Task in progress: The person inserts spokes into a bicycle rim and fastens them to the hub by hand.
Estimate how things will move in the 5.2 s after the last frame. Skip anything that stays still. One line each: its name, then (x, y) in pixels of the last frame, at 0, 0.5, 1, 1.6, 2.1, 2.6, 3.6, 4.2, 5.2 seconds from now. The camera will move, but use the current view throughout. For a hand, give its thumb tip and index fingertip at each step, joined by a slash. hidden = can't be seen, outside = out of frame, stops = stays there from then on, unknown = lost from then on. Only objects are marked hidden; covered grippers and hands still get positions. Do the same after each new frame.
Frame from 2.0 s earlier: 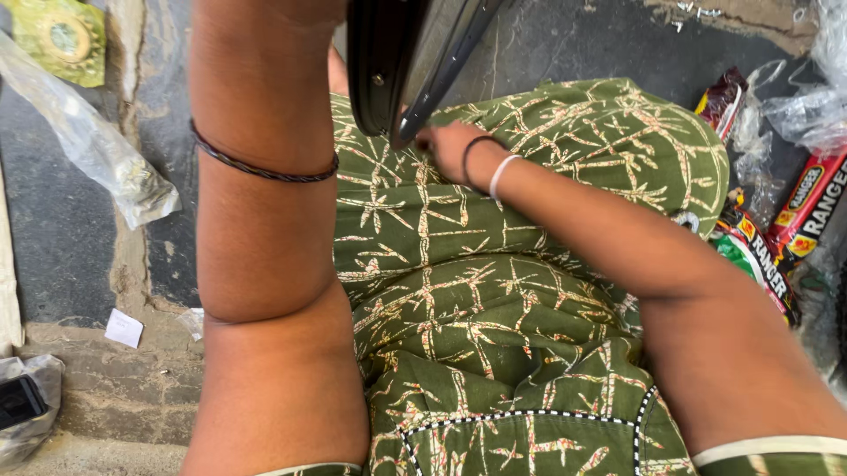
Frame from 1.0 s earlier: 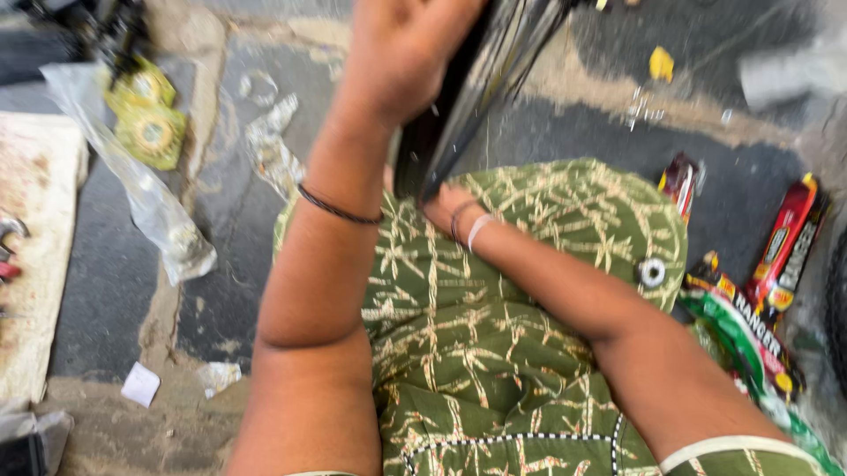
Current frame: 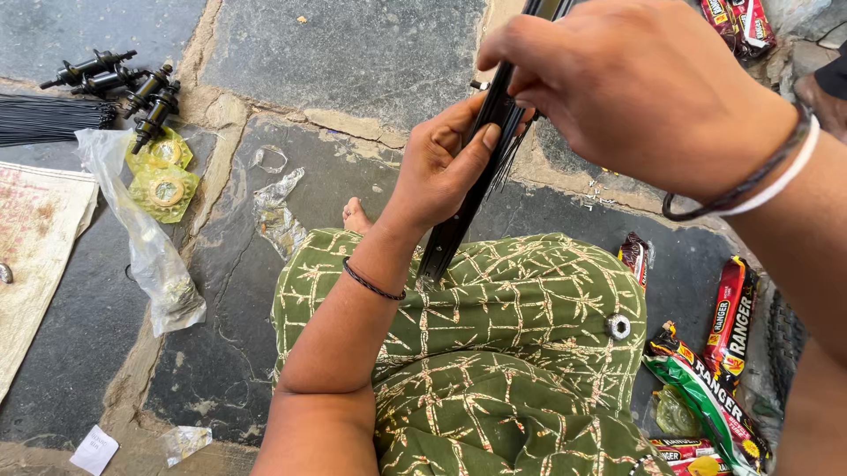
black spoked bicycle wheel: (500, 112) (504, 124) (538, 60) (567, 66) (559, 66) (526, 118) (518, 124) (529, 120) (520, 115)
thin black spoke: hidden hidden hidden hidden (670, 86) (648, 112) (650, 115) (658, 114) (648, 103)
left hand: (496, 132)/(509, 92) (505, 140)/(516, 98) (511, 154)/(515, 147) (503, 174)/(506, 162) (494, 173)/(494, 165) (486, 170)/(494, 163) (481, 190)/(488, 171) (479, 194)/(490, 177) (475, 183)/(477, 165)
right hand: (521, 95)/(497, 59) (520, 91)/(487, 58) (513, 128)/(513, 116) (505, 154)/(509, 127) (497, 157)/(504, 137) (510, 162)/(508, 151) (488, 184)/(483, 181) (488, 184)/(491, 176) (471, 174)/(493, 174)

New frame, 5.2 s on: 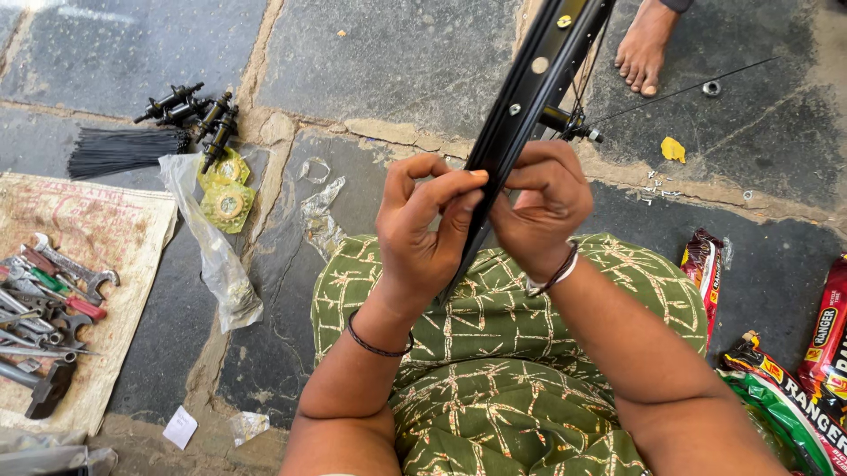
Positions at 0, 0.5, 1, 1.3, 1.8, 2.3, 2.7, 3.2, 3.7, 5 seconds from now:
black spoked bicycle wheel: (527, 112) (526, 113) (521, 123) (514, 120) (519, 126) (534, 115) (494, 116) (541, 95) (542, 118) (554, 98)
thin black spoke: (682, 90) (675, 94) (670, 78) (657, 72) hidden hidden hidden hidden hidden hidden
small silver spoke nipple: hidden hidden (470, 222) (471, 208) (479, 201) (403, 172) hidden hidden hidden hidden
left hand: (477, 190)/(475, 173) (458, 203)/(465, 177) (434, 233)/(454, 219) (454, 253)/(468, 226) (462, 245)/(479, 223) (424, 238)/(430, 214) (317, 278)/(333, 251) (479, 223)/(488, 194) (524, 190)/(531, 159) (500, 222)/(506, 189)
right hand: (479, 178)/(502, 177) (494, 180)/(490, 173) (491, 158)/(524, 154) (496, 147)/(490, 134) (515, 125)/(531, 131) (663, 140)/(665, 139) (638, 203)/(642, 196) (685, 175)/(686, 167) (557, 200)/(542, 182) (501, 219)/(475, 175)

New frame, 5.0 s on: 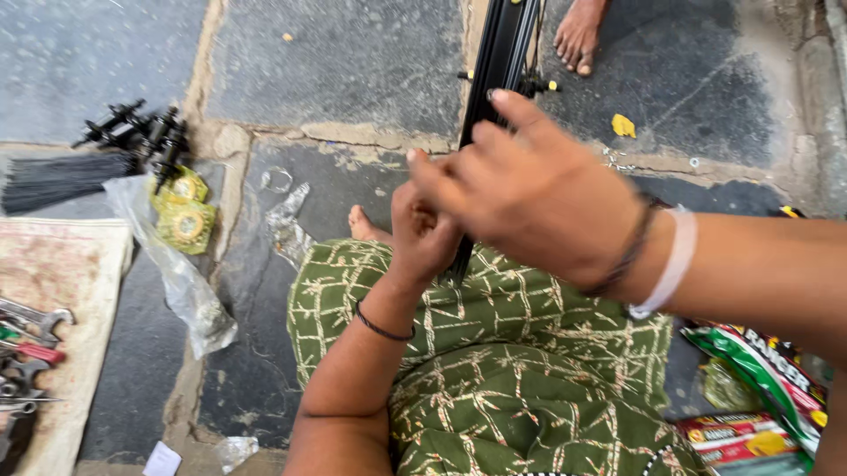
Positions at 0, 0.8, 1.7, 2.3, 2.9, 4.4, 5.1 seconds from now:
black spoked bicycle wheel: (500, 73) (519, 83) (518, 78) (526, 79) (510, 75) (487, 74) (499, 73)
thin black spoke: hidden (634, 61) (639, 52) (644, 57) (643, 41) (602, 75) (438, 103)
left hand: (463, 198)/(466, 167) (467, 184)/(473, 169) (464, 185)/(465, 168) (462, 183)/(468, 166) (451, 180)/(446, 173) (400, 126)/(360, 62) (398, 119)/(408, 98)
right hand: (462, 190)/(432, 148) (476, 167)/(485, 160) (466, 166)/(490, 164) (472, 166)/(487, 159) (458, 161)/(463, 149) (537, 121)/(576, 75) (450, 152)/(486, 75)

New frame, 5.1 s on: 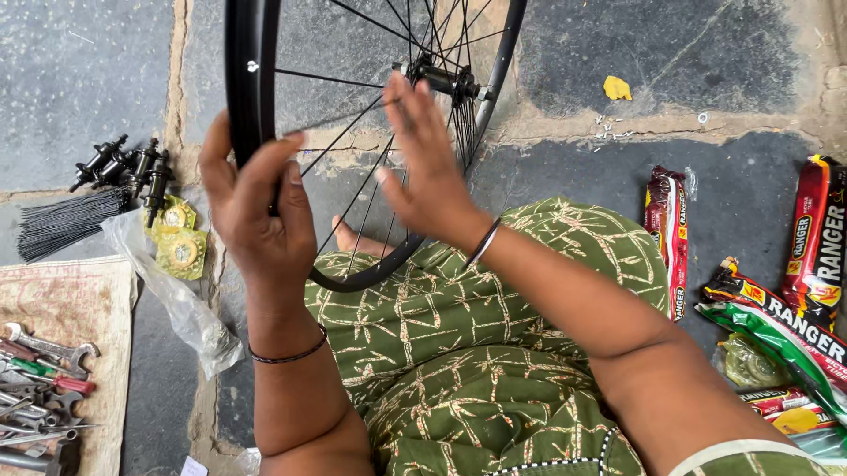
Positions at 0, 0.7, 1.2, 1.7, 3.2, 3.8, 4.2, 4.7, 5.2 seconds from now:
black spoked bicycle wheel: (390, 86) (385, 86) (395, 87) (404, 81) (394, 91) (378, 108) (347, 117) (378, 128) (381, 130)
thin black spoke: (357, 119) (360, 138) (369, 121) (371, 103) (381, 129) hidden hidden hidden hidden
left hand: (291, 159)/(286, 140) (339, 160)/(331, 151) (334, 139)/(331, 134) (330, 118)/(330, 115) (358, 151)/(352, 133) (337, 196)/(352, 161) (336, 201)/(355, 161) (362, 215)/(372, 175) (308, 254)/(333, 219)
right hand: (388, 164)/(397, 81) (369, 191)/(374, 116) (468, 180)/(463, 170) (447, 188)/(454, 192) (413, 153)/(405, 154) (388, 151)/(380, 148) (406, 198)/(399, 173) (415, 223)/(396, 207) (642, 122)/(638, 117)

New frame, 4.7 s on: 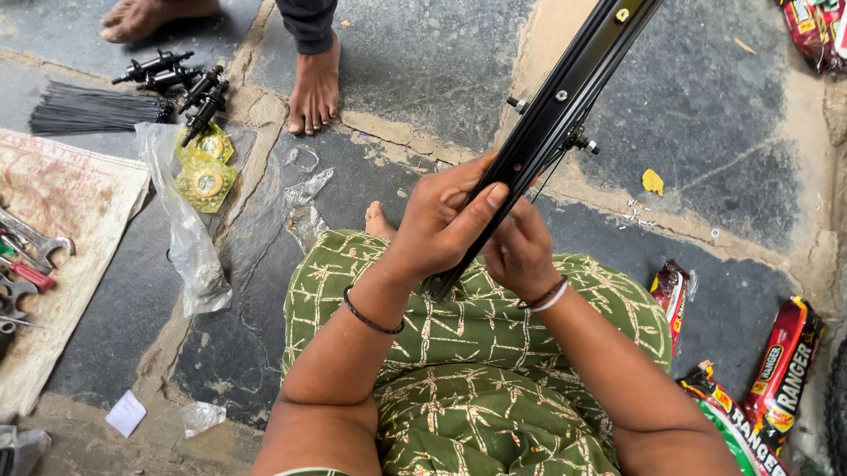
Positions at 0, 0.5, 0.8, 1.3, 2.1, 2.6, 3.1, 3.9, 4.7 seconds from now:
black spoked bicycle wheel: (545, 126) (549, 127) (537, 116) (529, 109) (572, 88) (583, 85) (599, 85) (589, 100) (526, 124)
left hand: (498, 193)/(512, 164) (463, 206)/(474, 187) (435, 215)/(443, 201) (448, 221)/(475, 199) (516, 202)/(531, 166) (521, 204)/(530, 199) (527, 204)/(541, 172) (518, 215)/(527, 200) (487, 182)/(494, 172)
right hand: (491, 225)/(488, 204) (664, 215)/(661, 209) (628, 236)/(629, 222) (645, 198)/(647, 193) (530, 186)/(506, 156) (522, 194)/(508, 173) (539, 191)/(513, 165) (500, 208)/(489, 173) (548, 155)/(539, 144)

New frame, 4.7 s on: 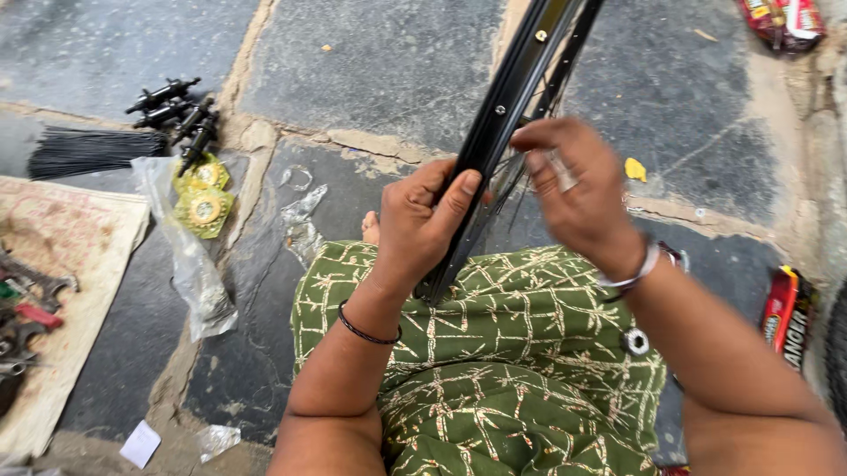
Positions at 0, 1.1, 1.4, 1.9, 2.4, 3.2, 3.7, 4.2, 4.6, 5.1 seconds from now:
black spoked bicycle wheel: (506, 119) (515, 118) (513, 116) (518, 120) (517, 118) (522, 120) (524, 128) stops
small silver spoke nipple: hidden (472, 195) hidden hidden hidden hidden (456, 233) (470, 217) (500, 179) (512, 155)
left hand: (472, 176)/(477, 167) (462, 204)/(468, 183) (460, 205)/(466, 189) (470, 200)/(465, 184) (455, 204)/(469, 190) (458, 208)/(470, 190) (412, 237)/(444, 218) (450, 254)/(460, 230) (474, 235)/(482, 214) (484, 216)/(486, 191)
right hand: (529, 146)/(520, 136) (474, 185)/(480, 185) (463, 190)/(476, 175) (470, 186)/(486, 193) (467, 194)/(458, 180) (474, 190)/(474, 187) (483, 179)/(507, 177) (505, 153)/(511, 156) (518, 108)/(545, 116) (583, 108)/(598, 102)

